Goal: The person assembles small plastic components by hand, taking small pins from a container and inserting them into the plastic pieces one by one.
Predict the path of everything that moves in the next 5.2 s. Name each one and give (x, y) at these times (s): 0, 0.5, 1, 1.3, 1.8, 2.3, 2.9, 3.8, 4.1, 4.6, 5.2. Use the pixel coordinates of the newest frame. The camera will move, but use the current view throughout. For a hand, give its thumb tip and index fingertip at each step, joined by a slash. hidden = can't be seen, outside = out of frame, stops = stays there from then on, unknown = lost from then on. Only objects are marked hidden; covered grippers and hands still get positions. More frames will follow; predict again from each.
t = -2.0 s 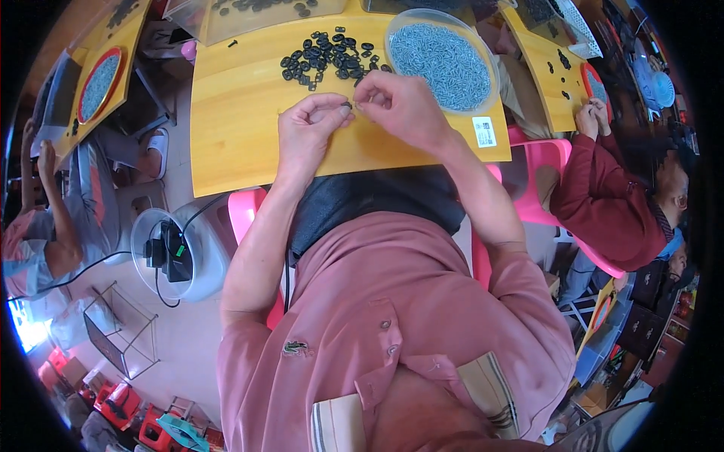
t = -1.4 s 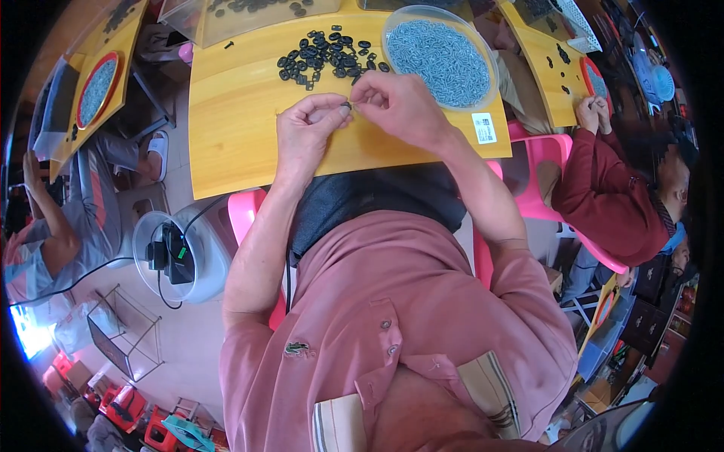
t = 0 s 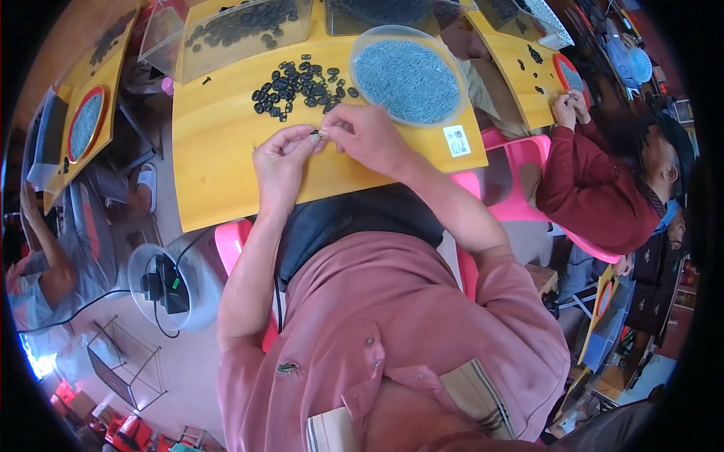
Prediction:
small black plastic insert: (316, 133) (322, 129) (323, 130) (319, 125) (322, 123) (335, 123) (340, 121) (335, 127) (336, 129) (333, 132) (333, 135)
black oval plastic shell: hidden hidden hidden hidden hidden hidden (300, 101) (320, 134) (321, 133) (325, 134) (328, 137)
left hand: (313, 136)/(312, 130) (315, 132)/(315, 124) (317, 133)/(317, 126) (312, 129)/(311, 123) (317, 131)/(316, 127) (289, 96)/(278, 89) (299, 108)/(293, 102) (315, 138)/(312, 124) (317, 139)/(314, 124) (323, 142)/(319, 126) (327, 144)/(323, 129)
right hand: (328, 129)/(330, 127) (334, 124)/(332, 119) (329, 126)/(331, 123) (329, 128)/(329, 123) (329, 124)/(326, 121) (342, 124)/(342, 122) (347, 123)/(346, 122) (343, 129)/(344, 126) (343, 130)/(345, 128) (341, 131)/(341, 133) (340, 132)/(340, 137)

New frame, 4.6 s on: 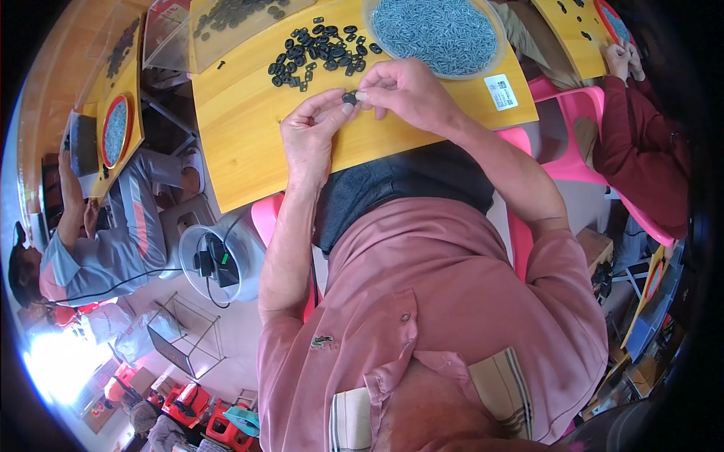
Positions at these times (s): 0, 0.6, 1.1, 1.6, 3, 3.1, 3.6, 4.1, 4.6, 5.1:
small black plastic insert: hidden hidden hidden hidden (312, 76) (317, 78) (327, 89) (342, 98) (337, 98) (346, 96)
left hand: (348, 107)/(343, 91) (353, 108)/(347, 94) (363, 115)/(353, 94) (365, 116)/(357, 99) (285, 95)/(277, 82) (288, 94)/(281, 81) (322, 96)/(324, 86) (335, 98)/(337, 92) (335, 102)/(333, 91) (340, 100)/(339, 89)
right hand: (365, 93)/(366, 95) (364, 95)/(366, 100) (366, 103)/(366, 108) (366, 105)/(370, 112) (320, 69)/(316, 67) (323, 69)/(320, 67) (334, 90)/(335, 85) (404, 40)/(401, 32) (422, 43)/(422, 37) (370, 74)/(366, 72)

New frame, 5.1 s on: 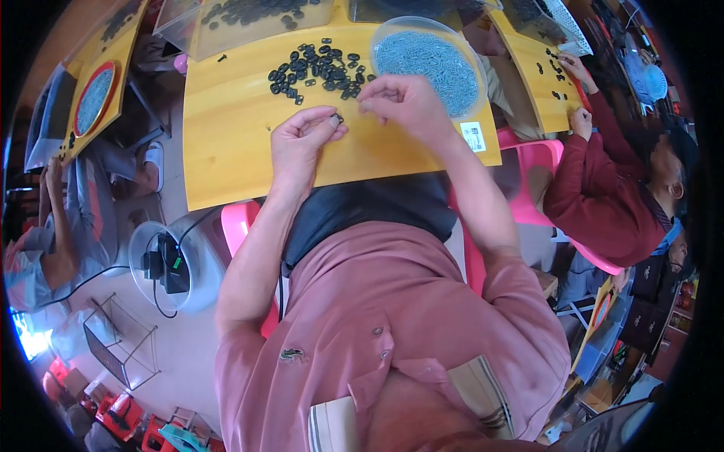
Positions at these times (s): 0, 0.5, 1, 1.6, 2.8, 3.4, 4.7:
small black plastic insert: (338, 118) (339, 118) (342, 119) (340, 119) (347, 105) (350, 103) (352, 100)
black oval plastic shell: hidden hidden hidden hidden hidden (272, 89) (337, 119)
tiny metal pin: (360, 108) (343, 114) (345, 117) hidden hidden hidden hidden
left hand: (332, 120)/(333, 110) (334, 120)/(334, 111) (337, 122)/(335, 112) (336, 119)/(336, 109) (329, 113)/(329, 108) (277, 95)/(267, 87) (331, 121)/(333, 109)
right hand: (368, 102)/(363, 99) (350, 112)/(346, 111) (350, 114)/(351, 111) (347, 115)/(347, 116) (354, 106)/(349, 104) (356, 105)/(353, 106) (360, 99)/(352, 98)

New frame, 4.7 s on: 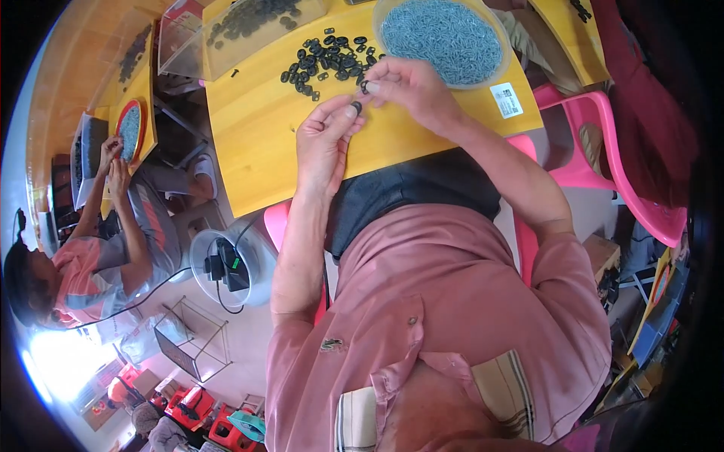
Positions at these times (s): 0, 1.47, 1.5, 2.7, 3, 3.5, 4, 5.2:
small black plastic insert: (364, 86) (368, 97) (368, 97) (366, 103) (367, 106) hidden hidden hidden
black oval plastic shell: (356, 107) (353, 108) (354, 108) (360, 107) (361, 109) (369, 111) (368, 117) hidden
left hand: (351, 110)/(351, 97) (346, 112)/(345, 98) (347, 112)/(346, 98) (352, 111)/(354, 98) (356, 112)/(356, 101) (370, 119)/(363, 100) (378, 123)/(367, 107) (371, 114)/(367, 103)
right hand: (372, 84)/(366, 83) (377, 96)/(378, 97) (377, 96)/(379, 97) (378, 101)/(375, 104) (378, 103)/(377, 106) (371, 103)/(374, 108) (368, 113)/(377, 119) outside

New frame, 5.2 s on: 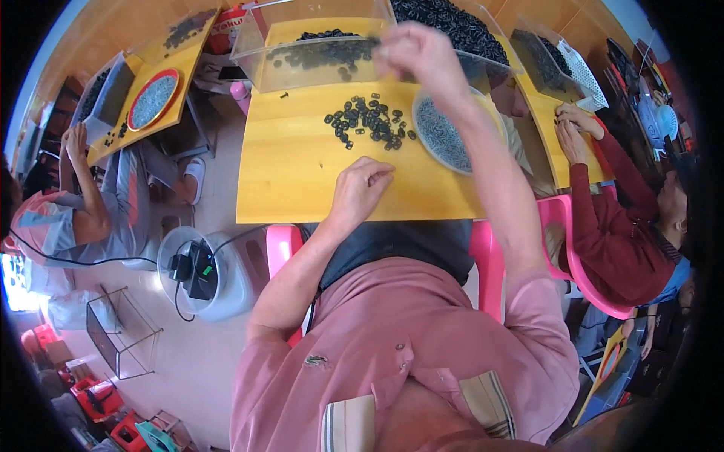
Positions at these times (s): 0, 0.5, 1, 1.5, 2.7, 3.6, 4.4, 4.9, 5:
small black plastic insert: hidden (364, 132) (362, 137) (362, 143) (367, 158) (369, 158) (378, 162) stops
left hand: (390, 177)/(390, 167) (375, 160)/(371, 178) (344, 139)/(349, 148) (348, 142)/(348, 139) (366, 162)/(366, 152) (366, 162)/(368, 152) (375, 164)/(376, 155) stops
right hand: (387, 56)/(386, 53) (375, 128)/(372, 127) (374, 135)/(375, 133) (373, 140)/(375, 139) (449, 132)/(445, 123) (452, 128)/(450, 127) (451, 123)/(454, 125) (455, 122)/(449, 120) (459, 123)/(455, 119)

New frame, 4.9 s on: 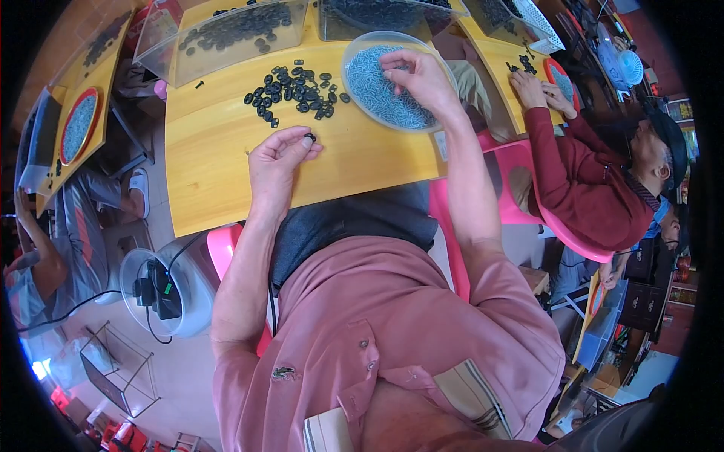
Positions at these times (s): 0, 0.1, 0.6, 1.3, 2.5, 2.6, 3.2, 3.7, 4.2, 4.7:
tiny metal pin: hidden hidden hidden hidden hidden hidden hidden (353, 96) (315, 131) (315, 129)
right hand: (388, 74)/(382, 73) (394, 74)/(389, 70) (389, 86)/(388, 81) (388, 81)/(389, 80) (373, 95)/(370, 90) (374, 96)/(371, 90) (377, 92)/(378, 87) (360, 97)/(355, 92) (324, 130)/(317, 122) (326, 127)/(321, 122)

